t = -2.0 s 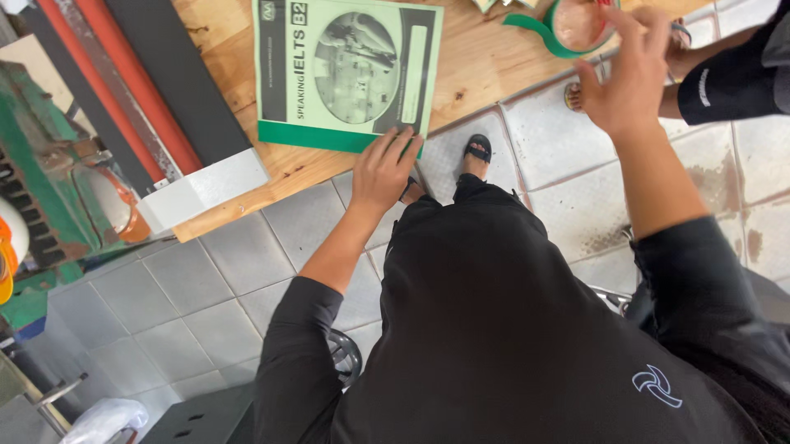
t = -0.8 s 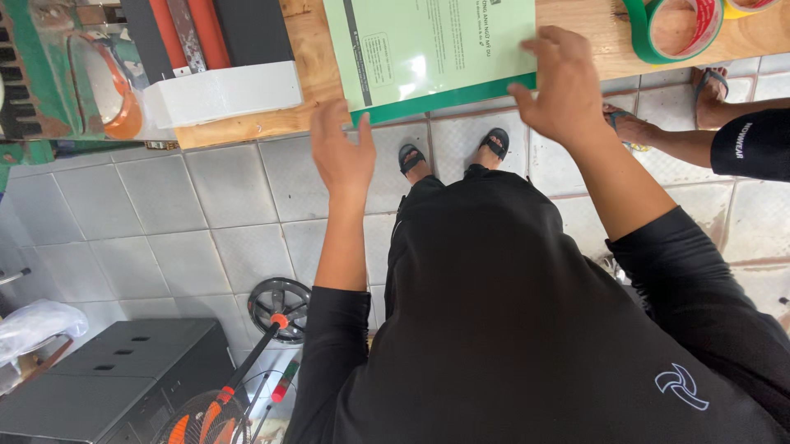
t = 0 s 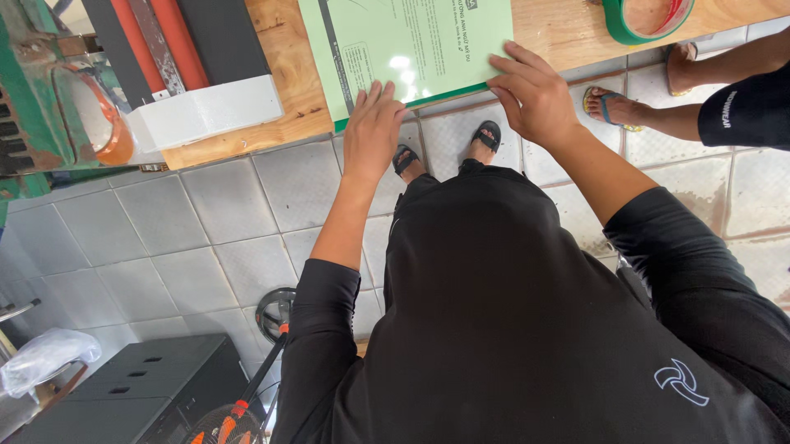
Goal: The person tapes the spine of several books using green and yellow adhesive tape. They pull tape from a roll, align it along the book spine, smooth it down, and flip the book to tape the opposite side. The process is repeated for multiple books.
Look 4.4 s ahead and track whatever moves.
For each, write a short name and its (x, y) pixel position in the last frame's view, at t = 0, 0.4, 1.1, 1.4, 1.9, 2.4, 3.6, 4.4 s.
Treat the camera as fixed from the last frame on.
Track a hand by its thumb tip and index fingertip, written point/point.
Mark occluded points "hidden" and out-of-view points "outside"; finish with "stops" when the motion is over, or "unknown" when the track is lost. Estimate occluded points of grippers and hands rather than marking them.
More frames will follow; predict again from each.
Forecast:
left hand: (404, 111)/(397, 107) (402, 91)/(392, 93) (403, 84)/(392, 88) (405, 84)/(392, 90) (409, 93)/(397, 76) (360, 122)/(355, 109) (368, 115)/(372, 56) (424, 95)/(421, 68)
right hand: (496, 88)/(494, 84) (501, 65)/(496, 60) (434, 98)/(404, 65) (492, 82)/(444, 64) (479, 80)/(462, 55) (427, 98)/(423, 95) (421, 80)/(424, 85) (503, 70)/(504, 58)

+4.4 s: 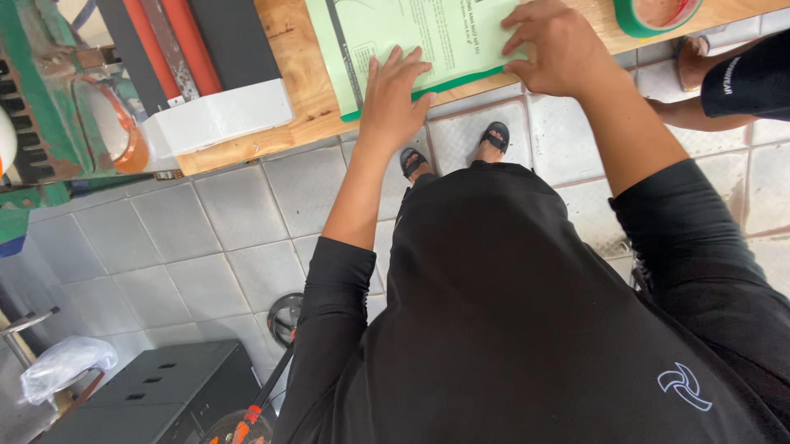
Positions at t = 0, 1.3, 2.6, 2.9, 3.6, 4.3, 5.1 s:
green IELTS Speaking book: (422, 37) (419, 40) (437, 55) (423, 61) (425, 50) (423, 49) outside
left hand: (431, 96)/(428, 69) (428, 86)/(409, 15) (367, 104)/(359, 105) (353, 97)/(356, 73) (370, 158)/(371, 93) (428, 131)/(451, 100) outside
right hand: (510, 68)/(511, 56) (426, 139)/(434, 64) (389, 98)/(394, 90) (422, 72)/(424, 55) (491, 108)/(490, 37) (575, 69)/(577, 36) outside

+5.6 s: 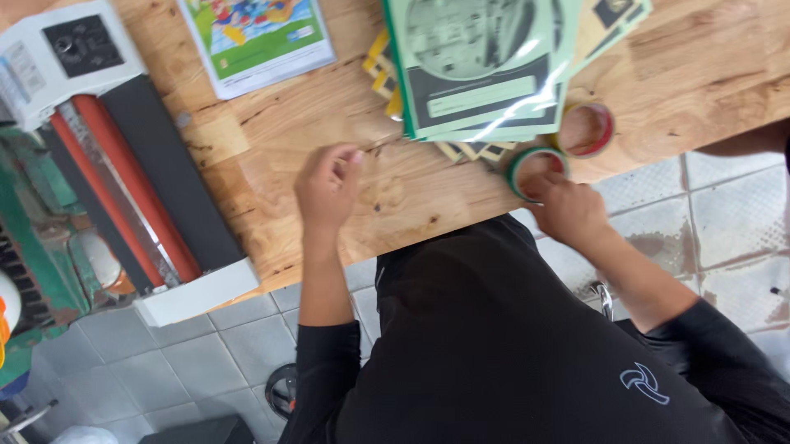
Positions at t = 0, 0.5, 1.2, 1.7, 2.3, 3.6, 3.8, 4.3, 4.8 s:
green tape roll: (538, 174) (417, 201) (431, 157) (483, 48) hidden hidden hidden hidden hidden
colorful Tiếng Anh 2 book: (254, 25) (254, 25) outside (304, 38) (361, 183) (352, 192) (354, 188) (353, 227) (353, 227)
yellow tape roll: (584, 128) (584, 128) (584, 128) (584, 128) (584, 128) (584, 128) (579, 128) (464, 280) (453, 323)
left hand: (357, 155)/(352, 148) (348, 252)/(336, 191) (273, 82)/(246, 36) (317, 155)/(313, 132) (363, 254)/(352, 213) (318, 269)/(314, 261) (324, 273)/(315, 261) (406, 326)/(396, 295) (437, 383)/(431, 361)
right hand: (525, 207)/(533, 191) (430, 236)/(429, 222) (424, 194)/(437, 179) (395, 200)/(400, 183) (377, 250)/(373, 215) (443, 238)/(438, 230) (549, 173)/(555, 160) (490, 326)/(489, 322) (476, 352)/(468, 353)

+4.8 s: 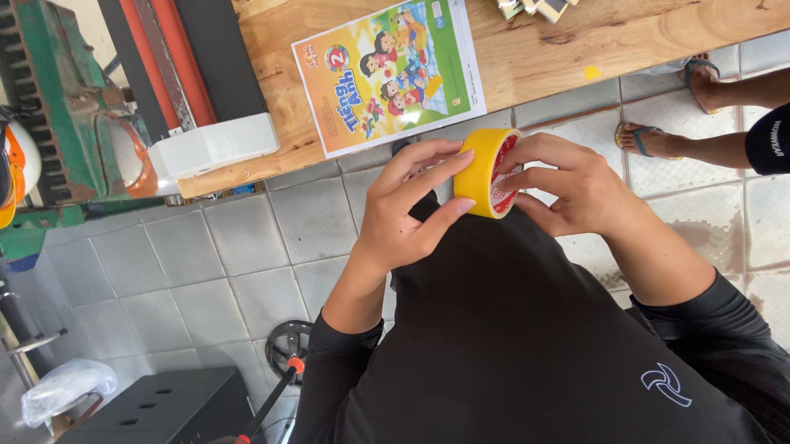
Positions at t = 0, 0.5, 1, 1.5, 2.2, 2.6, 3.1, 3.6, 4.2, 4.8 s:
yellow tape roll: (489, 173) (469, 183) (506, 139) (492, 194) (498, 132) (507, 166) (556, 146) (562, 139) (570, 119) (567, 112)
left hand: (469, 200)/(468, 157) (434, 185)/(431, 170) (424, 161)/(418, 159) (345, 150)/(346, 148) (252, 185)/(244, 185) (242, 185)/(241, 184) (313, 193)/(315, 185) (312, 181)/(314, 181) (329, 171)/(325, 169) (333, 167)/(325, 164)
right hand: (513, 200)/(507, 187) (498, 219)/(492, 204) (489, 151)/(520, 144) (509, 204)/(503, 199) (483, 157)/(499, 133) (508, 177)/(506, 172) (570, 163)/(569, 142) (560, 137)/(559, 128) (567, 120)/(571, 108) (559, 111)/(564, 95)

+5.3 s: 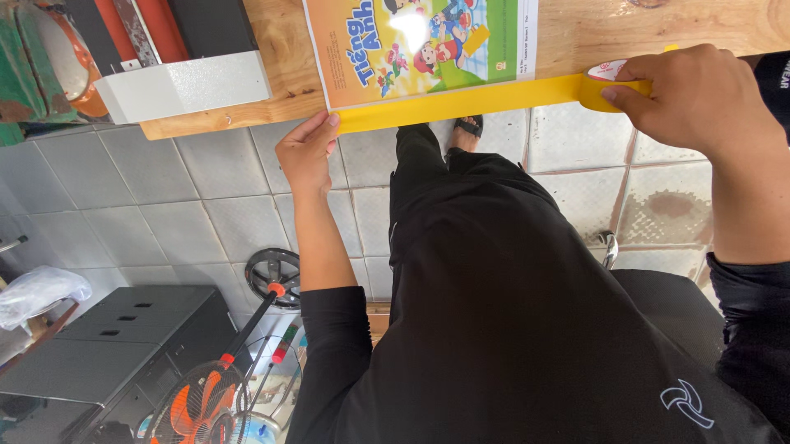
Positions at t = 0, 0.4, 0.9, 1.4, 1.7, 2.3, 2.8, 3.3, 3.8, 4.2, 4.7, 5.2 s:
colorful Tiếng Anh 2 book: (423, 30) (423, 30) (423, 30) (423, 30) (423, 30) (423, 30) (423, 30) (423, 30) (423, 30) (423, 30) (423, 30) (416, 58)
yellow tape roll: (615, 86) (612, 86) (610, 88) (608, 87) (607, 88) (605, 86) (606, 90) (611, 92) (605, 93) (612, 92) (585, 83) (558, 85)
left hand: (333, 117)/(326, 113) (333, 115)/(326, 112) (333, 114)/(327, 112) (332, 114)/(326, 111) (331, 114)/(326, 111) (333, 112)/(327, 111) (334, 113)/(328, 111) (336, 112)/(331, 111) (334, 112)/(330, 110) (338, 113)/(334, 111) (329, 114)/(325, 110) (516, 120)/(543, 66)
right hand: (613, 93)/(626, 72) (605, 93)/(626, 74) (605, 95)/(624, 72) (608, 93)/(625, 74) (608, 95)/(625, 72) (588, 88)/(615, 78) (590, 89)/(617, 80) (595, 91)/(623, 83) (591, 94)/(614, 80) (603, 92)/(624, 81) (583, 93)/(608, 92) (578, 90)/(595, 77)

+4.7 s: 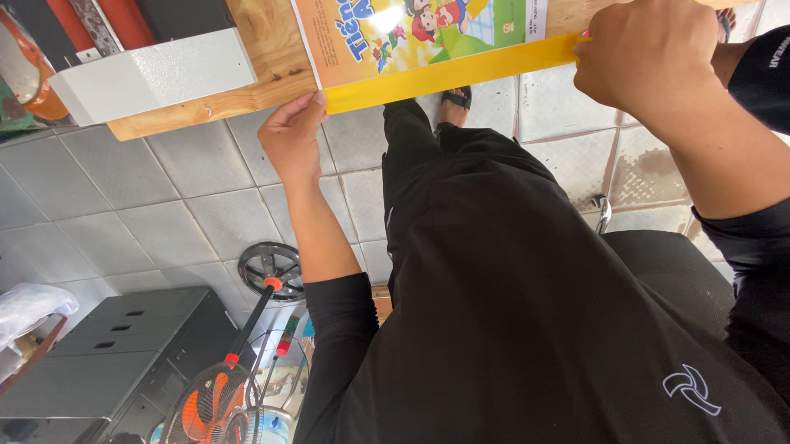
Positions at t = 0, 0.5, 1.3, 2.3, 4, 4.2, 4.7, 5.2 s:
colorful Tiếng Anh 2 book: (421, 15) (414, 22) (424, 22) outside outside outside (444, 65) (413, 8)
yellow tape roll: (590, 39) (562, 48) hidden (552, 93) outside outside stops
left hand: (318, 95)/(312, 91) (516, 86)/(544, 24) (471, 48)/outside (452, 62)/outside (430, 76)/(463, 30) (448, 73)/(477, 47) (241, 58)/(168, 14) (322, 75)/(285, 66)
right hand: (587, 51)/(613, 48) (581, 48)/(597, 33) (577, 37)/(593, 18) (532, 82)/(531, 89) (686, 5)/outside (655, 53)/(693, 15) (529, 151)/(490, 98) (513, 7)/outside

